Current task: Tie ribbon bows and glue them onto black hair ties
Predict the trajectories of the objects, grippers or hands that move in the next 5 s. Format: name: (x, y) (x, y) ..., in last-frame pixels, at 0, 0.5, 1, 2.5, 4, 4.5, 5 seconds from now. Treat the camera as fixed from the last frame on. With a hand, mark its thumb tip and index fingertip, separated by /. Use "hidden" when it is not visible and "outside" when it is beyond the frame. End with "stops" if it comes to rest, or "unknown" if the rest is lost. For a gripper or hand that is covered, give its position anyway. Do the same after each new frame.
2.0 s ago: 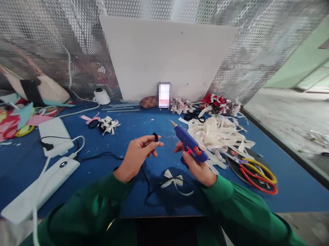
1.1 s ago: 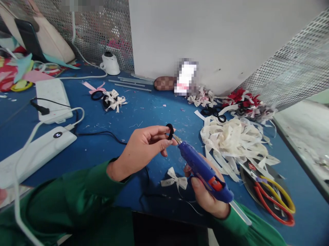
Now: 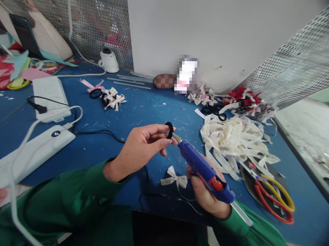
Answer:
blue hot glue gun: (205, 172) (205, 173) (205, 173) (204, 173) (210, 169) (198, 139) (186, 133)
black hair tie: (169, 130) (169, 130) (169, 129) (168, 130) (167, 130) (174, 139) (166, 126)
left hand: (174, 140)/(175, 130) (174, 140)/(175, 129) (174, 139)/(174, 129) (172, 139)/(173, 129) (172, 139)/(172, 128) (178, 149)/(178, 140) (172, 138)/(172, 127)
right hand: (188, 176)/(188, 172) (189, 175)/(190, 173) (188, 177)/(187, 173) (190, 174)/(195, 177) (194, 173)/(188, 164) (192, 143)/(188, 146) (176, 139)/(179, 139)

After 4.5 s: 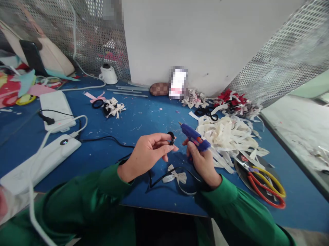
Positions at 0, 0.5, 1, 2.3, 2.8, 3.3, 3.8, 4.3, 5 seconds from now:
blue hot glue gun: (193, 137) (182, 135) (174, 130) (165, 124) stops
black hair tie: (171, 138) (163, 127) (165, 128) (172, 144) (168, 140) (169, 141) (170, 137) (172, 142) (173, 144)
white ribbon bow: (176, 176) (176, 176) (176, 176) (173, 149) (175, 142) (177, 145) stops
left hand: (175, 146)/(175, 139) (169, 136)/(169, 128) (170, 137)/(171, 128) (176, 144)/(176, 145) (177, 150)/(174, 138) (179, 153)/(175, 139) (176, 145)/(176, 137) (176, 151)/(176, 153) (175, 154)/(178, 155)
right hand: (187, 141)/(185, 145) (174, 139)/(177, 140) (176, 128)/(178, 126) (178, 143)/(183, 145) (178, 143)/(180, 143) (176, 148)/(174, 151) (179, 145)/(182, 146) (182, 150)/(184, 151) (180, 147)/(184, 147)

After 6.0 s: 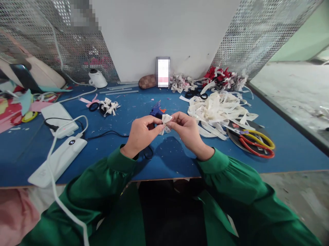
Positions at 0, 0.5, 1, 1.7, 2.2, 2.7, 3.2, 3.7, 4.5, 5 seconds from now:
left hand: (164, 126)/(162, 126) (163, 125)/(162, 127) (166, 124)/(163, 125) (167, 127)/(163, 128) (165, 124)/(162, 126) (166, 125)/(163, 127) (166, 121)/(164, 125) (167, 127)/(164, 128) (164, 120)/(161, 124) (160, 121)/(158, 124)

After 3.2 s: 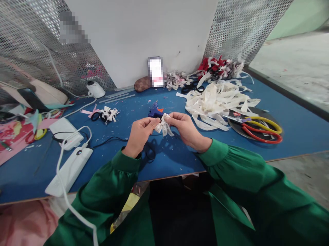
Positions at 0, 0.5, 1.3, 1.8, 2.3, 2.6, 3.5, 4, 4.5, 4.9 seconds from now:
black hair tie with white bow: hidden hidden hidden hidden hidden hidden hidden hidden (111, 113) (131, 111)
left hand: (162, 120)/(161, 125) (164, 126)/(162, 127) (160, 120)/(158, 124) (156, 121)/(155, 125) (157, 120)/(156, 123) (157, 120)/(156, 124) (160, 124)/(161, 125) (148, 115)/(152, 115) (115, 117)/(114, 118) (132, 114)/(132, 116)
right hand: (163, 117)/(169, 124) (160, 124)/(164, 126) (164, 117)/(166, 119) (160, 123)/(168, 125) (163, 121)/(170, 124) (162, 122)/(170, 124) (161, 123)/(170, 125) (164, 120)/(172, 122) stops

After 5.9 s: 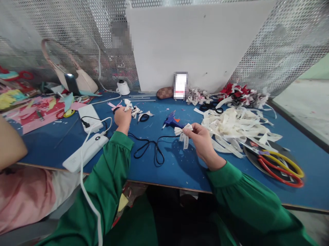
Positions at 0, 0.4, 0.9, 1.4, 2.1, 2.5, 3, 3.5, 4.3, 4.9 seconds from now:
left hand: (131, 111)/(129, 110) (132, 111)/(130, 112) (129, 110)/(126, 110) (131, 112)/(128, 111) (131, 114)/(130, 109) (170, 119)/(170, 122) (181, 134)/(180, 132) (182, 134)/(181, 136) (180, 129)/(177, 135) (181, 133)/(176, 136)
right hand: (183, 129)/(190, 133) (183, 129)/(190, 134) (183, 129)/(190, 134) (182, 129)/(190, 134) (183, 129)/(190, 133) (183, 129)/(188, 133) (182, 130)/(184, 132) (181, 131)/(182, 132) stops

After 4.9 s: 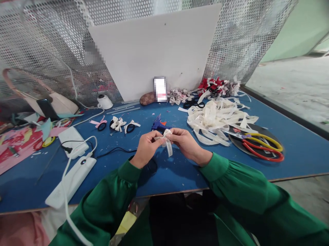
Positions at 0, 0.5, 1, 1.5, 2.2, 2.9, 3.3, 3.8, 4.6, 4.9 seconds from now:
white ribbon bow: (166, 137) (164, 134) (165, 135) (167, 137) (119, 115) (117, 122) (116, 126) stops
white ribbon strip: hidden hidden hidden hidden hidden hidden hidden hidden (201, 160) (211, 168)
left hand: (167, 138)/(164, 142) (163, 134)/(162, 136) (166, 136)/(164, 136) (164, 137)/(162, 138) (117, 117)/(119, 115) (132, 120)/(129, 114) (167, 125)/(168, 122) (173, 132)/(175, 132) (179, 176)/(181, 166) (203, 170)/(202, 174)
right hand: (166, 135)/(169, 139) (164, 139)/(167, 142) (160, 143)/(164, 146) (161, 145)/(166, 148) (173, 125)/(174, 130) (193, 116)/(192, 116) (213, 114)/(215, 115) (212, 114)/(211, 115) (200, 160)/(201, 165) (217, 169)/(223, 175)

